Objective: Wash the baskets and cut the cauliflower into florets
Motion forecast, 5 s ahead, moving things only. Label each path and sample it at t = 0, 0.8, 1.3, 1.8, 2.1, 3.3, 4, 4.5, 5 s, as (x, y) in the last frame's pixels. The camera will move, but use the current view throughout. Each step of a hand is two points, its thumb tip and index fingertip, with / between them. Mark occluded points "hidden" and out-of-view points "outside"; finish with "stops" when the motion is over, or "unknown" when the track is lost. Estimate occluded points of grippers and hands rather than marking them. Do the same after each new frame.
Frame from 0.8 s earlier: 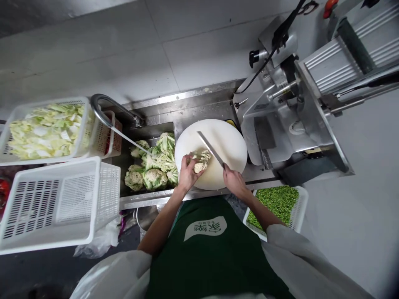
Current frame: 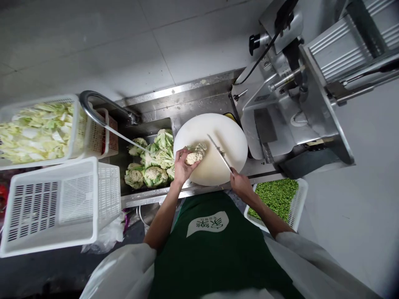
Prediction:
steel cleaver: (223, 156) (198, 163) (206, 159) (202, 155) (202, 154) (207, 159) (206, 159) (219, 147) (233, 167)
cauliflower head: (196, 154) (199, 155) (196, 164) (197, 161) (196, 161) (196, 160) (193, 161) (187, 159) (190, 141)
left hand: (199, 160)/(193, 152) (195, 165)/(188, 159) (197, 161)/(189, 154) (194, 160)/(187, 152) (192, 162)/(185, 153) (198, 159)/(188, 154) (192, 159)/(186, 155) (184, 163)/(178, 155) (184, 145)/(173, 140)
right hand: (230, 173)/(231, 165) (217, 182)/(212, 168) (225, 177)/(221, 165) (222, 172)/(217, 159) (225, 169)/(220, 159) (220, 178)/(220, 167) (221, 180)/(219, 167) (230, 166)/(230, 157) (245, 186)/(250, 184)

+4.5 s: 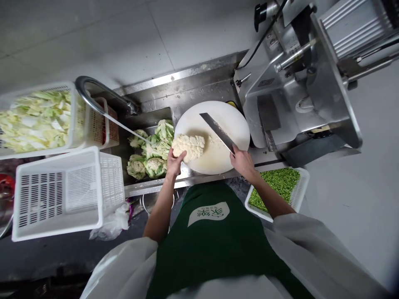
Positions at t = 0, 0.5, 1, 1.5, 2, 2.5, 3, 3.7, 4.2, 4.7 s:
steel cleaver: (221, 135) (235, 156) (229, 164) (256, 156) (232, 152) (196, 142) (189, 136) (191, 136) (190, 149) (191, 140)
cauliflower head: (189, 147) (191, 129) (191, 128) (191, 128) (185, 138) (185, 148) (184, 148) (184, 150) (187, 150) (187, 134)
left hand: (185, 150)/(179, 143) (185, 132)/(174, 127) (232, 174)/(234, 156) (176, 136)/(176, 133) (188, 134)/(179, 130) (179, 145)/(183, 146) (178, 146)/(182, 146) (176, 149)/(180, 147) (179, 147)/(176, 148) unknown
right hand: (232, 154)/(233, 146) (247, 174)/(252, 172) (239, 176)/(243, 175) (267, 175)/(266, 170) (237, 170)/(235, 174) (207, 165)/(206, 157) (202, 157)/(200, 153) (204, 153)/(202, 151) (209, 168)/(203, 157) (206, 156)/(204, 149)

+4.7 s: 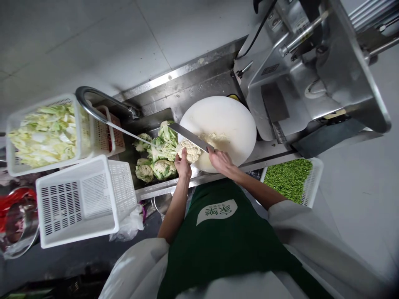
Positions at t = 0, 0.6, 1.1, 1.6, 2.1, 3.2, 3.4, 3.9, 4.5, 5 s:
steel cleaver: (196, 140) (246, 146) (239, 157) (248, 153) (256, 145) (144, 237) (89, 288) (118, 257) (213, 216) (240, 144)
cauliflower head: (190, 134) (188, 114) (196, 114) stops
cauliflower trimmings: (218, 139) (218, 139) (218, 139) (210, 141) (223, 138) (120, 255) (75, 297) hidden hidden hidden
right hand: (213, 155)/(209, 148) (256, 165)/(261, 162) (253, 173)/(256, 173) (263, 169)/(264, 165) (260, 156)/(264, 162) (155, 244)/(162, 242) (104, 284)/(110, 281) (121, 280)/(134, 274) (215, 235)/(219, 232) (248, 165)/(249, 164)

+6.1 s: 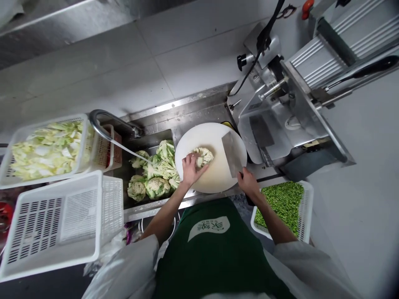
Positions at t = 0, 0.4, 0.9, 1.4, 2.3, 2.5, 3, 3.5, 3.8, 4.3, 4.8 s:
steel cleaver: (233, 158) (208, 140) (207, 139) (217, 138) (208, 150) (206, 147) (203, 145) (215, 149) (215, 145) (206, 158) (203, 158)
cauliflower head: (202, 157) (199, 158) (198, 157) (199, 158) (198, 161) (198, 161) (198, 160) (198, 160) (199, 165) (196, 169) (195, 169)
left hand: (204, 163)/(200, 156) (202, 161)/(198, 156) (203, 159)/(201, 155) (198, 160)/(195, 155) (197, 157)/(197, 155) (197, 157)/(197, 155) (196, 156)/(196, 155) (200, 160)/(198, 155) (193, 161)/(194, 160) (193, 165)/(195, 164) (192, 166)/(195, 165)
right hand: (239, 173)/(239, 173) (213, 159)/(215, 158) (209, 157)/(211, 158) (218, 155)/(219, 157) (212, 166)/(213, 167) (209, 164)/(210, 166) (207, 158)/(208, 161) (217, 162)/(218, 164) (218, 162)/(219, 164) (214, 171)/(217, 175) (211, 170)/(214, 173)

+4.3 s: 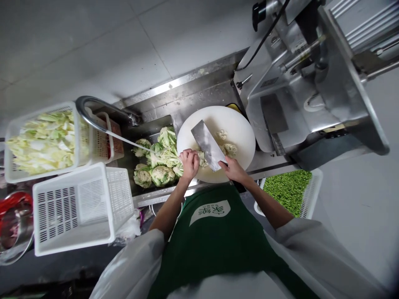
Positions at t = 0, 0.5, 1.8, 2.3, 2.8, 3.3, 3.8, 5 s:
steel cleaver: (210, 148) (206, 148) (195, 148) (199, 152) (204, 156) (258, 178) (229, 178) (204, 168)
cauliflower head: (199, 159) (197, 158) (180, 176) (137, 260) hidden hidden hidden hidden
small cauliflower floret: (223, 135) (223, 135) (223, 135) hidden hidden hidden (178, 140) (193, 165)
left hand: (196, 155)/(198, 154) (195, 157)/(198, 155) (176, 181)/(173, 181) (124, 270)/(127, 261) (142, 223)/(140, 225) (201, 140)/(203, 137) (180, 146)/(177, 141) (192, 170)/(193, 170)
right hand: (219, 162)/(221, 166) (215, 161)/(218, 164) (204, 162)/(208, 160) unknown

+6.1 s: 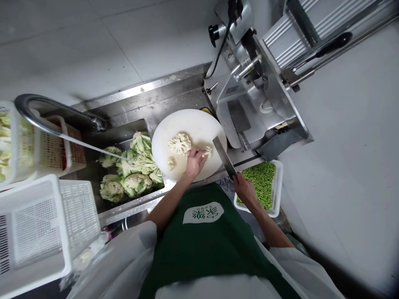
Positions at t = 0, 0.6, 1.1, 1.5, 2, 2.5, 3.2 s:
steel cleaver: (226, 160) (208, 175) (204, 174) (195, 169) (183, 158) (186, 151) (190, 144)
large cauliflower floret: (207, 152) (172, 168) (185, 171) stops
left hand: (206, 154)/(207, 153) (168, 171)/(165, 169) (181, 174)/(182, 172) (182, 175)/(183, 174) (185, 176)/(185, 175) (179, 177)/(181, 174) (184, 174)/(184, 169)
right hand: (234, 177)/(235, 180) (226, 185)/(226, 185) (222, 186)/(224, 188) (213, 179)/(215, 180) (195, 177)/(199, 178) (194, 169)/(197, 170) (196, 165)/(199, 166)

